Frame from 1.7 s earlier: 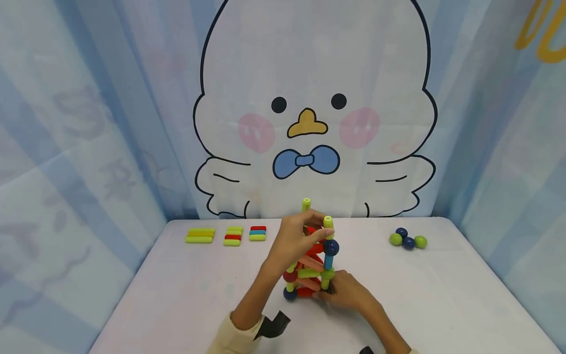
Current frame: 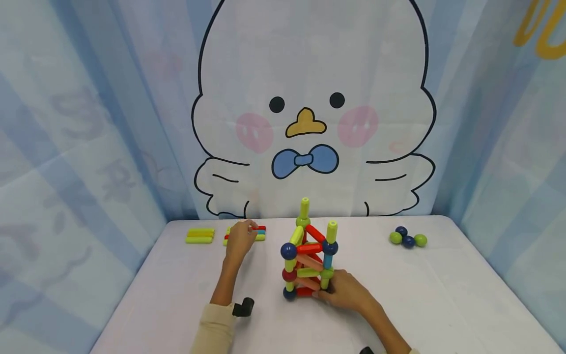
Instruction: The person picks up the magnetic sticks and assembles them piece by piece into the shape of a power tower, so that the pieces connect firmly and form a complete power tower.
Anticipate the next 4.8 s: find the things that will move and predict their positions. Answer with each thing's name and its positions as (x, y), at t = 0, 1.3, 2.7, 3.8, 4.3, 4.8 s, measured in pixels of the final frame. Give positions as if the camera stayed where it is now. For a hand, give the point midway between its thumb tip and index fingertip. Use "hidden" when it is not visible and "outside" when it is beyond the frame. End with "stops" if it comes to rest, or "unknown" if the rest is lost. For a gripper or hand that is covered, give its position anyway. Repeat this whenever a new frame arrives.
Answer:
short lime-green magnetic stick: (258, 238) (286, 224) (289, 229) stops
lime-green magnetic ball: (395, 237) (395, 237) (388, 238) (332, 190) (310, 189) (309, 190)
left hand: (261, 228) (290, 225) (296, 240) stops
right hand: (317, 288) (318, 287) (385, 238) (333, 191) (312, 189) (322, 186)

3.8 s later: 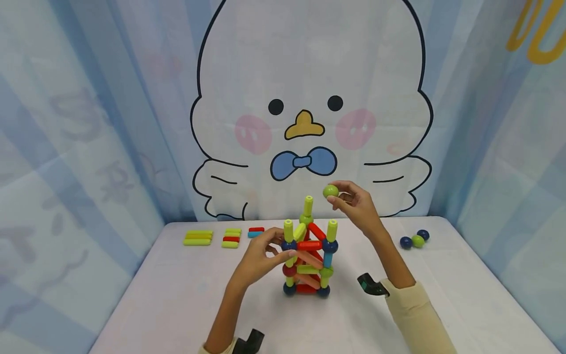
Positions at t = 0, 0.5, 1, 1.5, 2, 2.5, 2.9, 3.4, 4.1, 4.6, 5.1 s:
magnetic stick-and-ball tower: (308, 258) (308, 258) (309, 257) (308, 258) (308, 257) (308, 257) (308, 257) (309, 257) (308, 257) (309, 259) (309, 270)
short lime-green magnetic stick: (308, 206) (308, 206) (308, 206) (308, 206) (308, 206) (308, 206) (308, 206) (308, 206) (308, 206) (301, 211) (289, 227)
short lime-green magnetic stick: (288, 231) (288, 231) (288, 231) (288, 231) (288, 231) (288, 231) (288, 231) (288, 231) (288, 231) (290, 239) (304, 260)
lime-green magnetic ball: (331, 192) (309, 191) (308, 192) (308, 192) (308, 192) (308, 192) (308, 192) (308, 192) (308, 192) (301, 195) (288, 209)
dark blue magnetic ball: (406, 242) (406, 242) (406, 242) (406, 242) (406, 242) (404, 246) (391, 250) (364, 221) (337, 216) (335, 216) (332, 216)
left hand: (295, 242) (295, 243) (295, 243) (295, 244) (295, 244) (295, 244) (295, 244) (295, 244) (294, 244) (293, 254) (300, 275)
right hand: (332, 193) (311, 191) (321, 188) (378, 207) (408, 233) (400, 242) (385, 246) (362, 218) (336, 215) (371, 208) (416, 234)

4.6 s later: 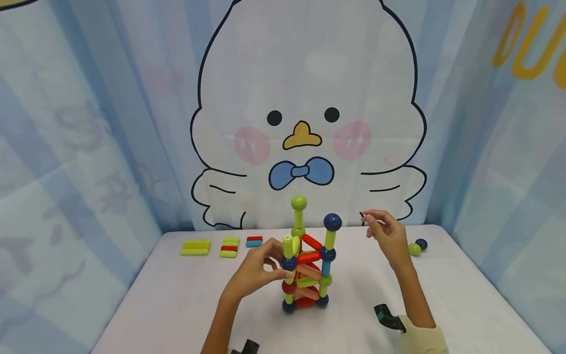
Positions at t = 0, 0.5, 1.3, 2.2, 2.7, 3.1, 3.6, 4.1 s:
short lime-green magnetic stick: (299, 218) (288, 233) (288, 236) (289, 225) stops
short lime-green magnetic stick: (330, 240) (329, 239) (329, 239) (328, 227) stops
short lime-green magnetic stick: (288, 247) (302, 267) (305, 269) (305, 254) stops
lime-green magnetic ball: (299, 203) (287, 217) (286, 218) (287, 210) stops
dark blue magnetic ball: (333, 222) (330, 222) (330, 222) (329, 211) stops
lime-green magnetic ball: (414, 250) (415, 249) (414, 251) (391, 247) (348, 218) (302, 236) (307, 236) (307, 236)
left hand: (291, 262) (298, 283) (309, 302) (307, 293) (306, 289) (304, 287) (303, 287) (264, 276)
right hand: (368, 216) (413, 241) (412, 248) (385, 243) (346, 218) (303, 235) (307, 237) (336, 236)

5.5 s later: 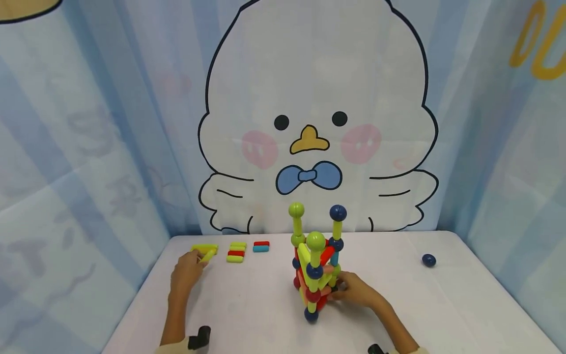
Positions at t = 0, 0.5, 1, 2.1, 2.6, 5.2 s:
magnetic stick-and-ball tower: (317, 269) (309, 272) (305, 276) (304, 277) (308, 277) (310, 272)
short lime-green magnetic stick: (297, 226) (299, 226) (303, 229) hidden hidden (290, 248)
short lime-green magnetic stick: (337, 230) (333, 247) (329, 258) (329, 258) (334, 255) (319, 226)
short lime-green magnetic stick: (315, 259) (292, 261) (284, 261) (283, 262) (288, 266) (332, 262)
lime-green magnetic ball: (296, 209) (299, 210) (303, 213) (302, 215) (301, 216) (289, 232)
dark blue magnetic ball: (338, 212) (336, 228) (332, 239) (332, 239) (336, 237) (318, 210)
lime-green magnetic ball: (315, 241) (291, 244) (280, 244) (280, 244) (286, 247) (333, 244)
long lime-green magnetic stick: (207, 258) (276, 234) (288, 236) (295, 244) (297, 241) (311, 253)
long yellow magnetic stick: (203, 251) (203, 251) (203, 251) (203, 251) (203, 251) (283, 217)
left hand: (210, 259) (278, 229) (287, 237) (309, 219) (281, 215) (288, 227)
right hand: (328, 288) (313, 300) (311, 312) (308, 306) (314, 309) (328, 283)

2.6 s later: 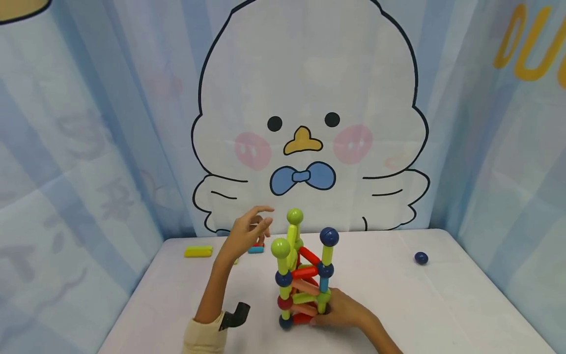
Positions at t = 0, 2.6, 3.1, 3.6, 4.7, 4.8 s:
magnetic stick-and-ball tower: (302, 277) (305, 272) (305, 272) (305, 272) (307, 267) (308, 268)
short lime-green magnetic stick: (327, 255) (313, 226) (313, 226) (314, 226) (304, 223) (301, 227)
short lime-green magnetic stick: (282, 265) (326, 261) (326, 261) (325, 261) (331, 250) (332, 247)
lime-green magnetic ball: (294, 216) (283, 232) (283, 232) (282, 232) (287, 237) (289, 238)
dark blue magnetic ball: (329, 236) (311, 210) (312, 210) (312, 210) (301, 208) (298, 208)
lime-green magnetic ball: (280, 248) (327, 243) (327, 243) (327, 243) (333, 234) (334, 231)
long lime-green magnetic stick: (291, 241) (305, 253) (304, 253) (304, 253) (309, 250) (311, 250)
long yellow magnetic stick: (198, 254) (276, 217) (297, 229) (300, 232) (296, 229) (295, 229)
left hand: (275, 216) (282, 227) (293, 238) (296, 238) (282, 230) (273, 231)
right hand: (309, 308) (322, 282) unknown

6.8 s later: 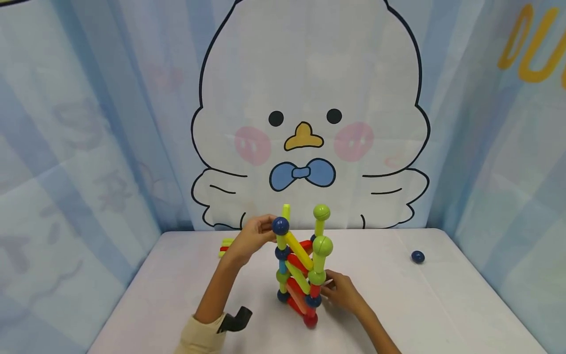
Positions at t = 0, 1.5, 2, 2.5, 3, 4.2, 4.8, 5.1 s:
short lime-green magnetic stick: (319, 264) (319, 264) (313, 271) (309, 274) (307, 276) (306, 274) (304, 274) (296, 270)
short lime-green magnetic stick: (319, 228) (319, 228) (324, 236) (325, 240) (326, 242) (324, 242) (326, 242) (328, 245)
lime-green magnetic ball: (323, 246) (323, 246) (316, 254) (311, 256) (309, 258) (308, 256) (305, 256) (298, 253)
dark blue magnetic ball: (280, 226) (280, 226) (280, 225) (280, 225) (280, 225) (284, 225) (284, 222) (288, 217)
lime-green magnetic ball: (322, 212) (321, 213) (325, 219) (327, 224) (327, 225) (327, 225) (329, 226) (331, 228)
long yellow magnetic stick: (300, 251) (300, 251) (295, 254) (293, 256) (292, 256) (293, 256) (291, 253) (291, 241)
long lime-green magnetic stick: (286, 216) (303, 232) (306, 235) (306, 237) (306, 238) (308, 239) stops
short lime-green magnetic stick: (223, 255) (223, 255) (226, 258) (229, 260) (264, 205) (306, 226) (307, 224) (310, 222)
left hand: (285, 228) (291, 229) (241, 247) (232, 260) (267, 206) (311, 223) (272, 200) (266, 234)
right hand: (317, 282) (318, 286) (316, 291) (313, 295) stops

